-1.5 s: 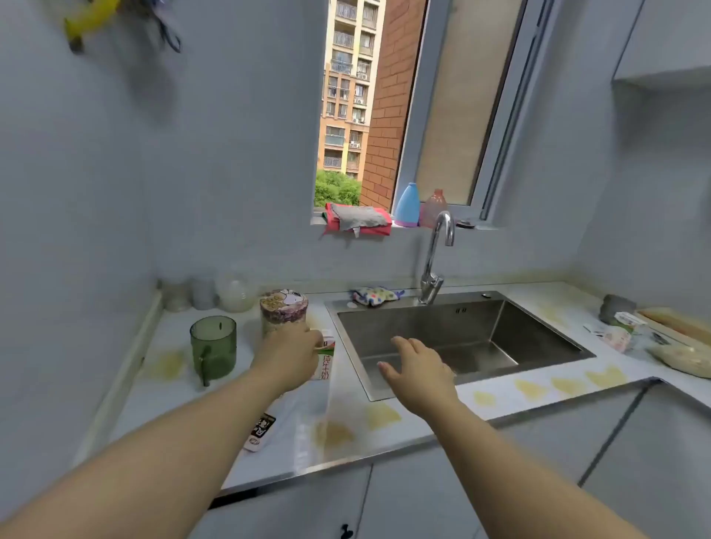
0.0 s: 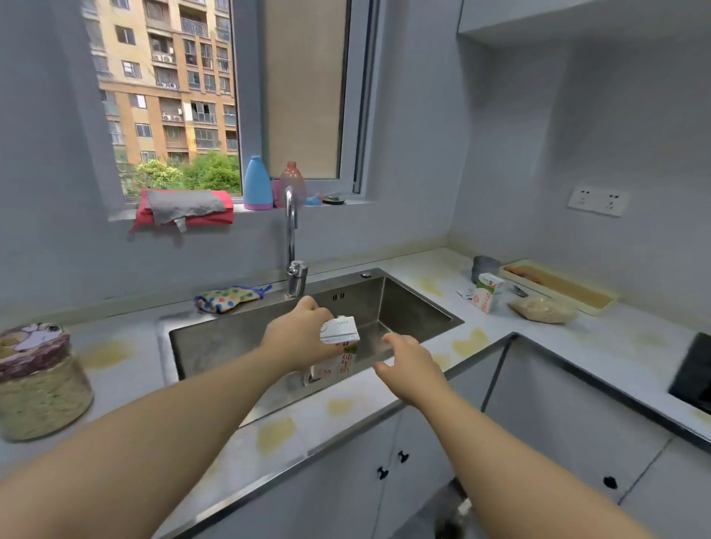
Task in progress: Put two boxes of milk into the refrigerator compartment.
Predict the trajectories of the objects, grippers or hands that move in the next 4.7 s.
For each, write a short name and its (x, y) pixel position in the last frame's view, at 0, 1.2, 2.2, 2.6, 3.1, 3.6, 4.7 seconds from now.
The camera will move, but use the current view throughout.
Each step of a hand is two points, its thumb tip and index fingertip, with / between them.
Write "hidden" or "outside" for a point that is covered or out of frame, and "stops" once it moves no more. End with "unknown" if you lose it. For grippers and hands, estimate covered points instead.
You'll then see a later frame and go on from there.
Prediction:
white and green milk carton: (336, 350) (471, 294) (460, 294) (485, 289) (613, 312) outside hidden
white and green milk carton: (487, 291) (487, 291) (487, 292) (510, 289) (646, 328) outside hidden
left hand: (350, 340)/(336, 321) (482, 281)/(470, 274) (475, 280)/(465, 269) (500, 277)/(495, 264) (635, 301)/(643, 283) outside unknown
right hand: (378, 356)/(381, 332) (518, 288)/(519, 284) (488, 283)/(493, 278) (513, 281)/(517, 275) (650, 315)/(659, 310) outside unknown

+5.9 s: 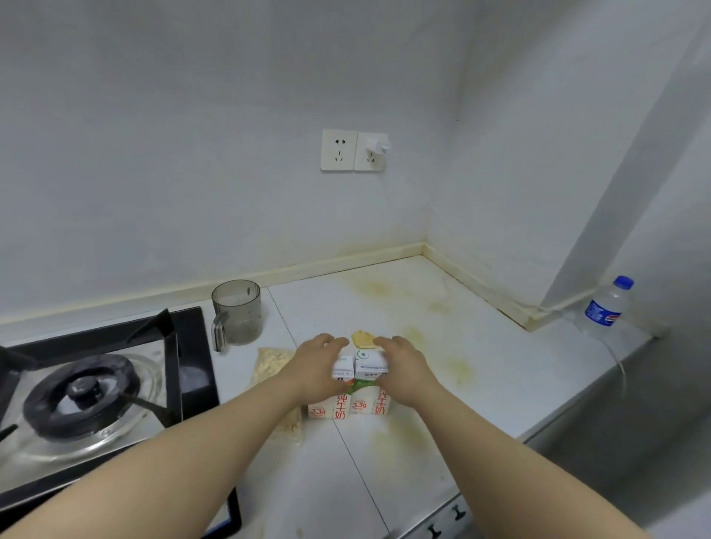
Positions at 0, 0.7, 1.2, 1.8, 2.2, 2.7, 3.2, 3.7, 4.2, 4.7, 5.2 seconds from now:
white and green milk carton: (332, 389) hidden hidden (319, 395) (319, 395) (319, 395) (319, 395) (319, 395) (323, 392) (326, 392) (412, 368)
white and green milk carton: (370, 383) hidden hidden (359, 396) (359, 396) (359, 396) (359, 396) (359, 396) (362, 383) (365, 390) (460, 382)
left hand: (351, 380)/(347, 335) (657, 316)/(679, 322) outside outside unknown
right hand: (381, 372)/(374, 336) outside outside unknown

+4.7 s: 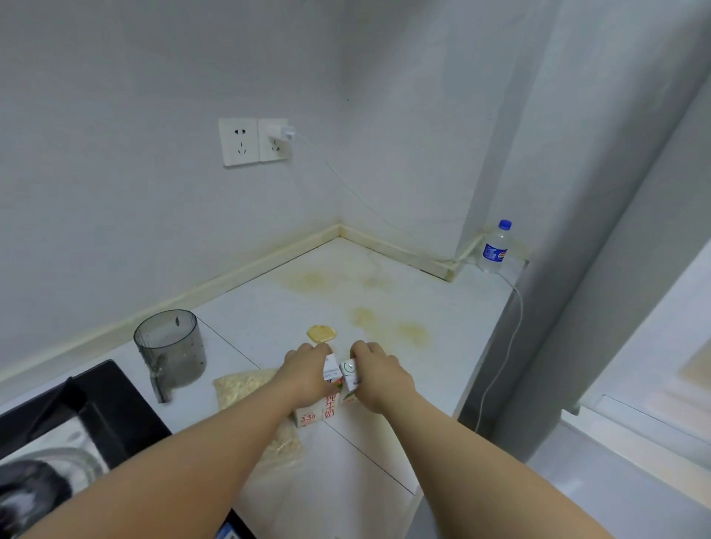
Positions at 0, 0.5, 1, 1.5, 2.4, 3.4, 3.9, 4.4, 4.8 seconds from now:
white and green milk carton: (319, 397) (405, 344) (673, 255) outside outside outside outside outside outside
white and green milk carton: (352, 380) (444, 341) outside outside outside outside outside outside outside
left hand: (341, 380)/(330, 350) (421, 336)/(418, 307) (692, 246)/(698, 208) outside outside outside outside outside outside
right hand: (360, 377)/(354, 354) (441, 340)/(442, 311) outside outside outside outside outside outside outside

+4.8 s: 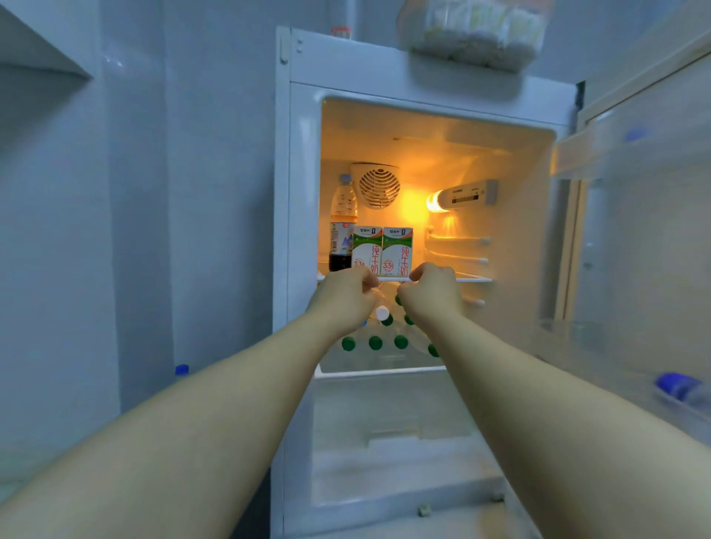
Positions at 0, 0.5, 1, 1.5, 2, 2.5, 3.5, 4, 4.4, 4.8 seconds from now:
white upper refrigerator door: (644, 289) (644, 289) (644, 289) (683, 315) (632, 310) (544, 294) (454, 283) (427, 279) (426, 297) (426, 297)
left hand: (369, 289)/(376, 279) (451, 349)/(465, 334) unknown
right hand: (406, 282)/(412, 271) (524, 340)/(509, 340) unknown

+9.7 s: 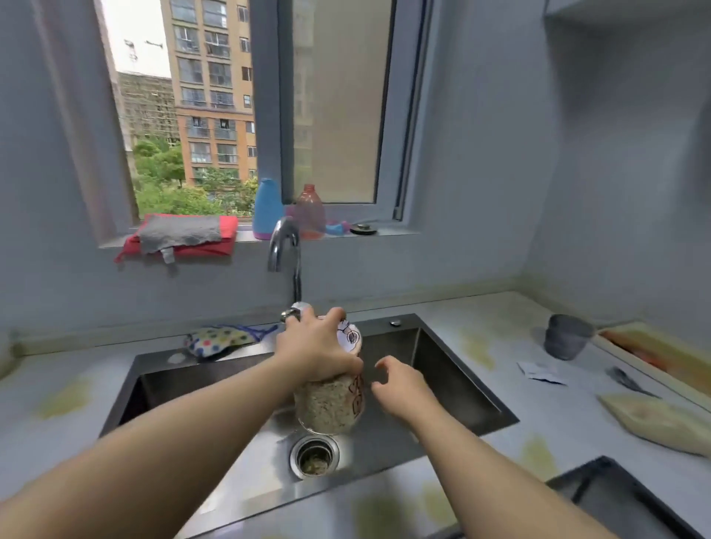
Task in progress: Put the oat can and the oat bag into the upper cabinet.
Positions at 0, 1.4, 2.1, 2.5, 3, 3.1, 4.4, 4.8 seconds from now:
clear oat can with purple lid: (330, 383) (606, 380) (640, 372) (676, 386) (676, 381) (671, 382) (665, 381) (655, 367)
clear plastic bag of oats: (661, 422) (674, 433) outside outside outside outside outside outside
left hand: (363, 361)/(345, 315) (646, 370)/(631, 335) (682, 362)/(655, 324) outside/(695, 338) outside/(698, 333) outside/(695, 336) (710, 367)/(694, 336) outside
right hand: (374, 375)/(374, 358) (647, 432)/(641, 392) outside outside outside outside outside outside

